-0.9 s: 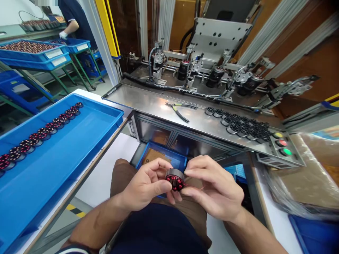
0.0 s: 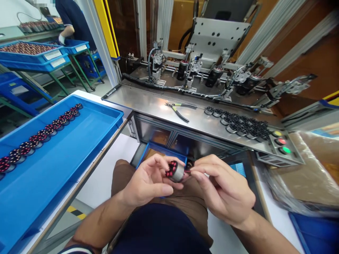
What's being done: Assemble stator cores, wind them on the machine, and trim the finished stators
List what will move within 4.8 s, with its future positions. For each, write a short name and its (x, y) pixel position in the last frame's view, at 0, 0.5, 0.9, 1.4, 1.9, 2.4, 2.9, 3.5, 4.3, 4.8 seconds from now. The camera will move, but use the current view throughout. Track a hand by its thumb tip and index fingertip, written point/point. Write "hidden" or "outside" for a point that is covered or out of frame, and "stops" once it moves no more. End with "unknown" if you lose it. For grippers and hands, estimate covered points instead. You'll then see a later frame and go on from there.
stator with red windings: (175, 171) (177, 170) (179, 181) (181, 176) (178, 167) (174, 163) (184, 173) (179, 173) (177, 181) (168, 184)
left hand: (172, 189)/(167, 170) (176, 182)/(178, 168) (172, 163)/(193, 189) (184, 197)/(178, 163) (181, 184)/(178, 167) (174, 181)/(171, 164) (178, 197)/(175, 154) (180, 188)/(183, 164) (168, 185)/(192, 173) (166, 190)/(180, 181)
right hand: (194, 173)/(191, 177) (197, 172)/(195, 179) (198, 177)/(194, 184) (198, 171)/(196, 180) (197, 169)/(195, 179) (178, 178)/(176, 188) (190, 185)/(176, 172) (187, 188)/(191, 175) (192, 187)/(192, 188) (199, 185)/(193, 179)

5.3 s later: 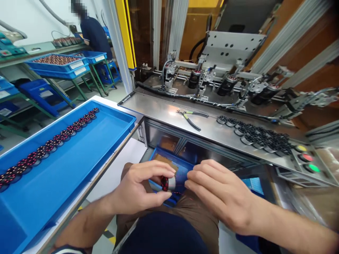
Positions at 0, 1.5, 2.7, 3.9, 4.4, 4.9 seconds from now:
stator with red windings: (168, 183) (170, 165) (172, 173) (178, 186) (171, 180) (170, 180)
green and black wire cutters: (189, 116) (191, 198) (189, 197) (189, 198) (195, 187) (205, 208)
left hand: (169, 195)/(176, 179) (168, 178)/(170, 167) (170, 186)/(174, 176) (174, 197)/(179, 180) (172, 195)/(176, 184) (162, 185)/(173, 178)
right hand: (200, 193)/(186, 193) (186, 213)/(186, 186) (190, 208)/(186, 181) (190, 209)/(185, 181) (192, 198)/(190, 176) (210, 227)/(199, 193)

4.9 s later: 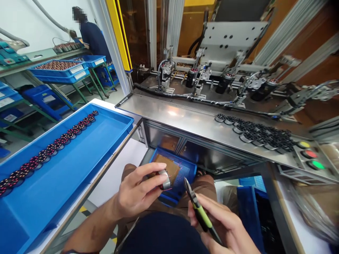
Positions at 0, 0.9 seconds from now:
green and black wire cutters: (199, 208) (187, 206)
left hand: (157, 185)/(166, 179) (159, 182)/(159, 183)
right hand: (205, 227)/(192, 193) (196, 235)/(179, 195)

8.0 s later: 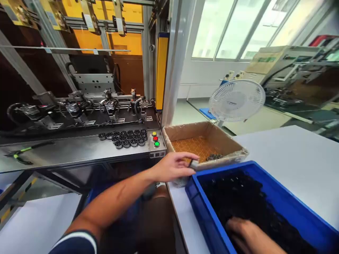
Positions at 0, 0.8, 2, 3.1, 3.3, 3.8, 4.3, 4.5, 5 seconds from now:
silver stator core: (194, 164) outside (193, 249) (190, 223) (181, 205) (177, 224) outside outside (192, 253)
black plastic end cap: hidden outside outside (182, 215) (180, 210) (172, 221) (188, 250) stops
left hand: (198, 174)/(204, 160) outside/(209, 246) outside/(204, 243) (191, 228)/(197, 220) (181, 202)/(184, 200) (183, 242)/(187, 218) outside/(209, 243) outside/(207, 245) outside/(207, 245)
right hand: (233, 227)/(228, 233) outside outside (223, 224)/(221, 211) (249, 222)/(253, 221) (244, 211)/(241, 209) outside/(205, 252) outside/(205, 250) outside/(199, 251)

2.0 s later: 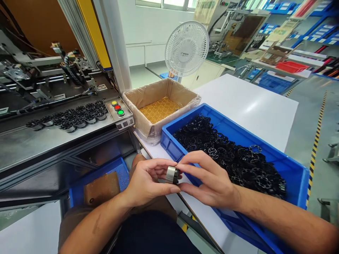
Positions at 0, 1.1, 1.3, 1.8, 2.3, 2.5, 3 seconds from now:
silver stator core: (171, 174) (166, 161) (156, 152) (155, 165) (172, 178) stops
black plastic end cap: (176, 176) (158, 158) (155, 156) (150, 166) (167, 177) stops
left hand: (180, 194)/(178, 166) (167, 163)/(171, 157) (155, 149)/(158, 148) (162, 175)/(162, 158) (182, 199)/(180, 165) stops
right hand: (182, 183)/(180, 169) (190, 152)/(188, 144) (205, 145)/(207, 143) (202, 139)/(200, 138) (187, 176)/(178, 171) (187, 179)/(177, 169) (180, 182)/(174, 173)

